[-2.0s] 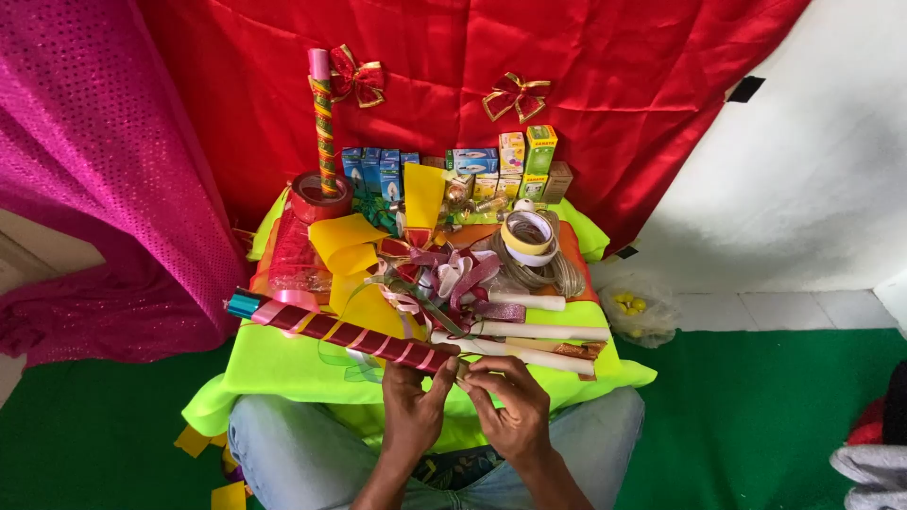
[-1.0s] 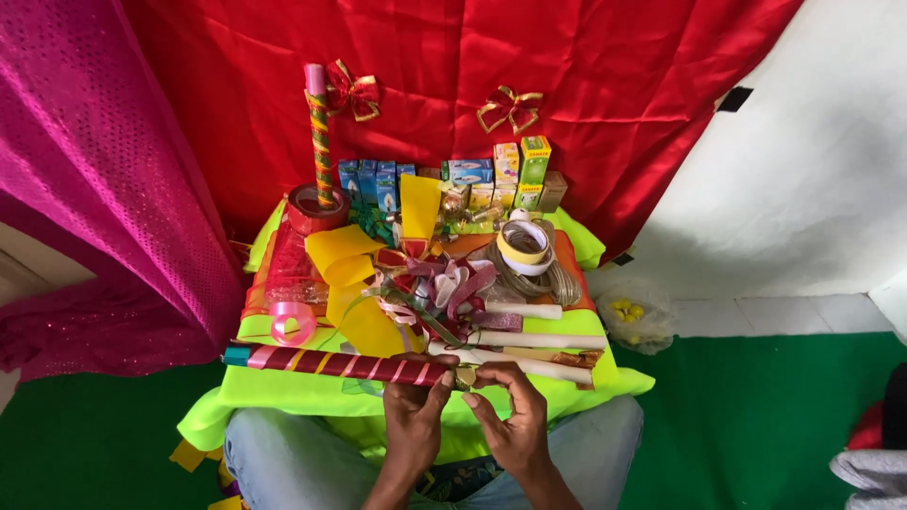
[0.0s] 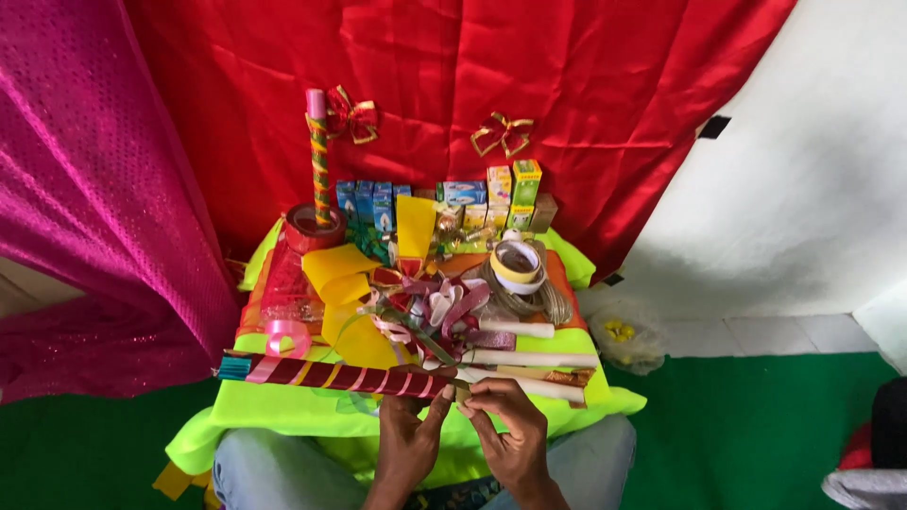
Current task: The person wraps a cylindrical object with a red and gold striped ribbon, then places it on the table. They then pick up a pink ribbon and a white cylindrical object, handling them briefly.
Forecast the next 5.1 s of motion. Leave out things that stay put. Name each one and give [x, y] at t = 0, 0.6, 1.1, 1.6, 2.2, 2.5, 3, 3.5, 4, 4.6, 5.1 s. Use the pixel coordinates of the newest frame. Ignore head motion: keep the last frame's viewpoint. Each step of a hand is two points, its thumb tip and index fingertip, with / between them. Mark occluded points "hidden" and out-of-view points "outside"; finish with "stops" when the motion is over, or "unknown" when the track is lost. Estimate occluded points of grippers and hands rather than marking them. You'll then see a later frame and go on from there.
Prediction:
red ribbon-wrapped striped tube with teal and gold ends: [344, 378] [350, 361] [348, 366] [342, 357] [343, 375] [341, 377] [342, 371] [356, 362] [358, 358] [355, 372] [358, 376]
left hand: [452, 386]/[451, 374] [444, 392]/[436, 377] [441, 392]/[427, 372] [435, 374]/[430, 365] [433, 382]/[440, 378] [438, 386]/[452, 374] [438, 385]/[444, 400] [453, 399]/[442, 373] [448, 401]/[444, 395] [451, 409]/[440, 402] [449, 415]/[440, 410]
right hand: [465, 406]/[467, 402] [464, 411]/[459, 402] [459, 410]/[458, 405] [455, 413]/[452, 402] [468, 412]/[471, 393] [467, 413]/[469, 389] [468, 415]/[474, 380] [459, 411]/[460, 399] [466, 411]/[465, 401] [485, 396]/[480, 397] [496, 387]/[492, 390]

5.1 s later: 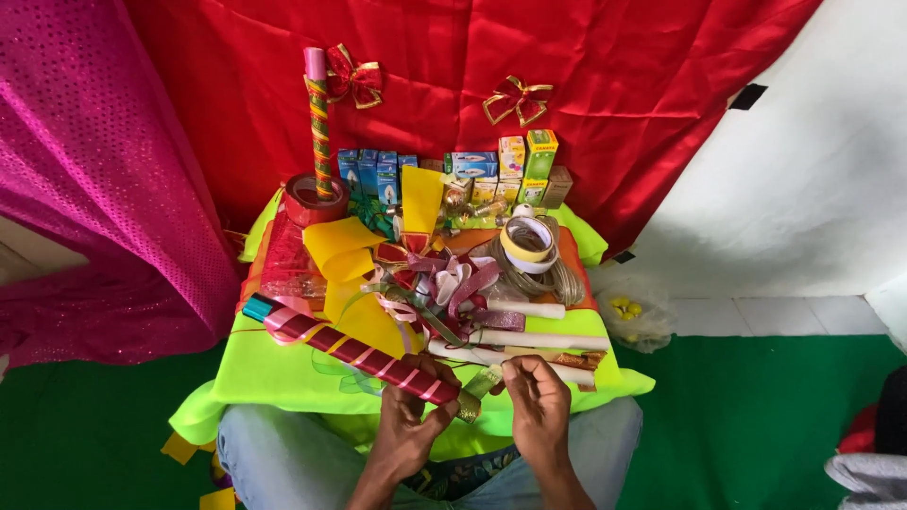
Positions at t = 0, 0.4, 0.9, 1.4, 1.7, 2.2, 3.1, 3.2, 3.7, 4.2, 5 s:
red ribbon-wrapped striped tube with teal and gold ends: [363, 357] [363, 353] [346, 351] [337, 362] [342, 365] [349, 379] [374, 353] [374, 352] [378, 360] [367, 359] [352, 398]
left hand: [458, 399]/[448, 393] [455, 383]/[452, 371] [444, 357]/[433, 343] [435, 352]/[416, 337] [445, 363]/[423, 345] [454, 373]/[433, 357] [449, 367]/[448, 382] [449, 370]/[447, 377] [458, 380]/[458, 382] [461, 389]/[451, 380] [467, 403]/[447, 383]
right hand: [507, 369]/[501, 372] [507, 361]/[495, 367] [519, 359]/[495, 347] [454, 408]/[447, 393] [500, 368]/[491, 357] [471, 381]/[483, 358] [476, 384]/[482, 357] [478, 387]/[481, 363] [487, 380]/[481, 370] [486, 362]/[488, 358] [482, 384]/[480, 380]

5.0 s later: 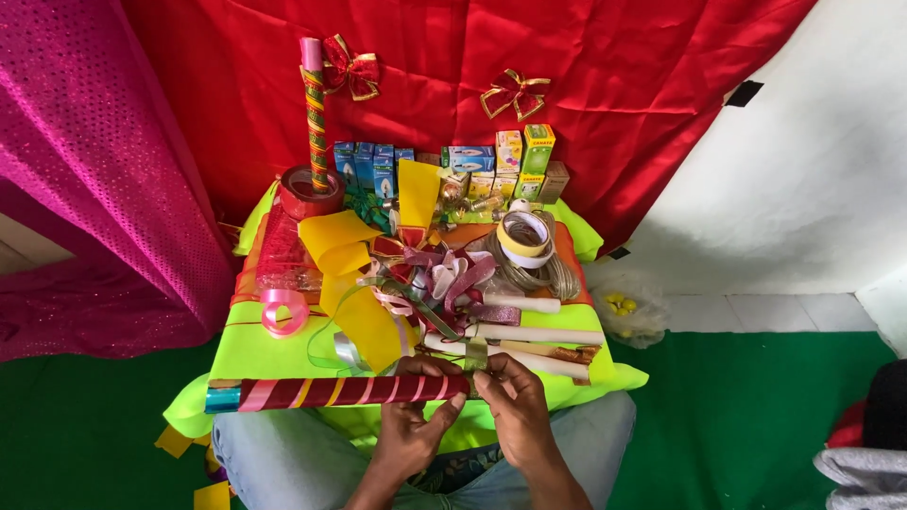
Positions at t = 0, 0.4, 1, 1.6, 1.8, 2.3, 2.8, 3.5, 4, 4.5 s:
red ribbon-wrapped striped tube with teal and gold ends: [347, 391] [347, 385] [355, 374] [358, 373] [359, 360] [359, 344] [360, 352] [365, 286] [349, 275] [349, 274]
left hand: [462, 396]/[442, 376] [465, 397]/[437, 375] [456, 398]/[431, 378] [460, 405]/[437, 382] [459, 391]/[434, 368] [466, 371]/[451, 363] [467, 378]/[452, 365] [455, 309]/[457, 312] [452, 302]/[451, 315] [459, 317]/[451, 326]
right hand: [477, 377]/[475, 374] [471, 378]/[472, 380] [479, 375]/[488, 386] [480, 373]/[489, 387] [480, 369]/[487, 382] [478, 371]/[480, 369] [471, 373]/[473, 368] [470, 320]/[470, 327] [467, 325]/[462, 320] [458, 350]/[460, 326]

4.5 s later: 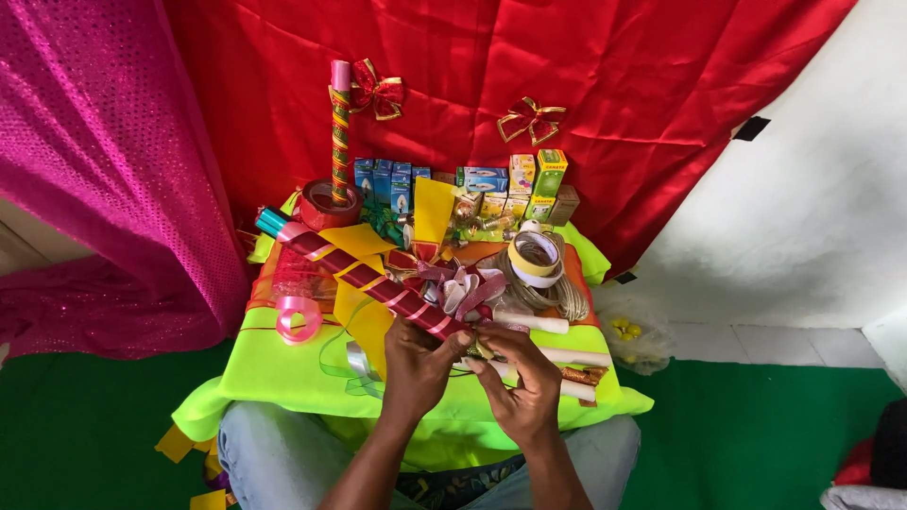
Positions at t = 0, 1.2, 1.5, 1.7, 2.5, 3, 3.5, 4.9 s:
red ribbon-wrapped striped tube with teal and gold ends: [373, 282] [395, 294] [395, 292] [389, 289] [375, 295] [372, 309] [366, 324] [377, 301]
left hand: [475, 329]/[466, 337] [472, 354]/[458, 318] [471, 351]/[456, 318] [470, 353]/[453, 321] [474, 349]/[449, 314] [456, 343]/[441, 313] [465, 355]/[453, 329] [469, 354]/[453, 332]
right hand: [473, 361]/[475, 337] [499, 364]/[498, 359] [492, 366]/[489, 359] [488, 370]/[485, 358] [484, 361]/[480, 351] [505, 367]/[510, 345] [507, 368]/[506, 359] [476, 369]/[477, 360]

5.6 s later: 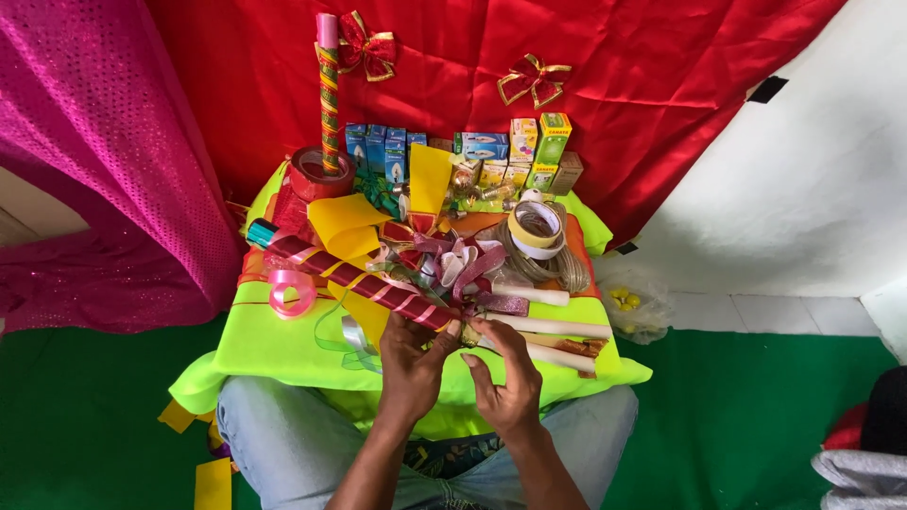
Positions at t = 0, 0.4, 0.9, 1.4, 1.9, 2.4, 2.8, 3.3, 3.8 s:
red ribbon-wrapped striped tube with teal and gold ends: [363, 283] [364, 280] [396, 254] [388, 274] [396, 276] [418, 261] [429, 264] [446, 284] [455, 318]
left hand: [458, 325]/[443, 307] [459, 325]/[446, 313] [476, 327]/[452, 300] [431, 302]/[418, 281] [451, 312]/[430, 296] [449, 286]/[427, 264] [463, 292]/[435, 273] [439, 284]/[452, 290] [464, 298]/[475, 301]
right hand: [469, 355]/[482, 326] [465, 355]/[470, 332] [477, 352]/[485, 327] [475, 357]/[494, 319] [472, 354]/[480, 329] [500, 347]/[479, 328] [465, 361]/[461, 336] [462, 369]/[456, 359] [457, 366]/[443, 354]

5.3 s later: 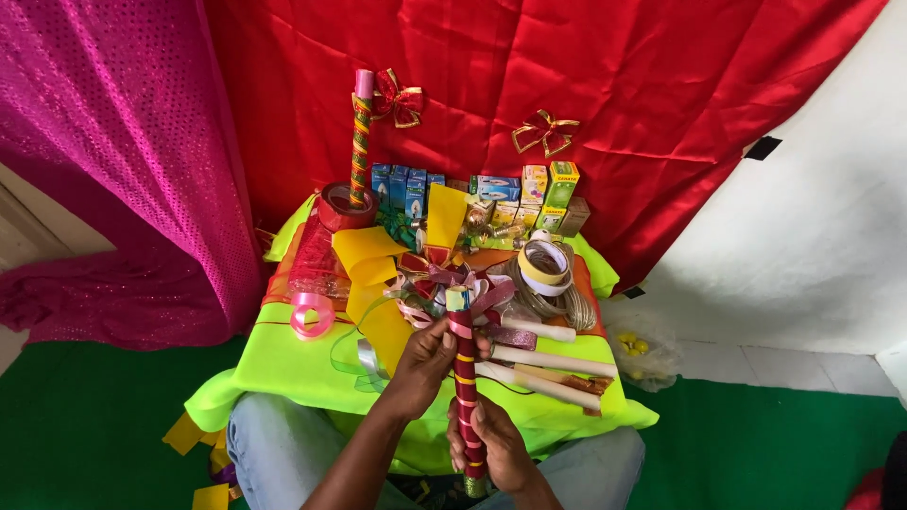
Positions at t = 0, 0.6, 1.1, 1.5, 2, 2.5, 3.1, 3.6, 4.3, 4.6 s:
red ribbon-wrapped striped tube with teal and gold ends: [466, 392] [469, 383] [471, 385] [470, 376] [470, 367] [467, 366] [466, 358] [462, 352] stops
left hand: [456, 331]/[480, 340] [454, 334]/[471, 326] [463, 349]/[476, 339] [466, 357]/[477, 349] [468, 357]/[478, 336] [460, 347]/[474, 336] [466, 357]/[476, 341] stops
right hand: [473, 407]/[448, 419] [472, 396]/[452, 398] [475, 400]/[457, 399] [474, 404]/[453, 396] [462, 402]/[462, 384] [475, 404]/[465, 382] [473, 407]/[464, 385] [462, 406]/[463, 379] [471, 400]/[472, 367] [465, 400]/[478, 365]

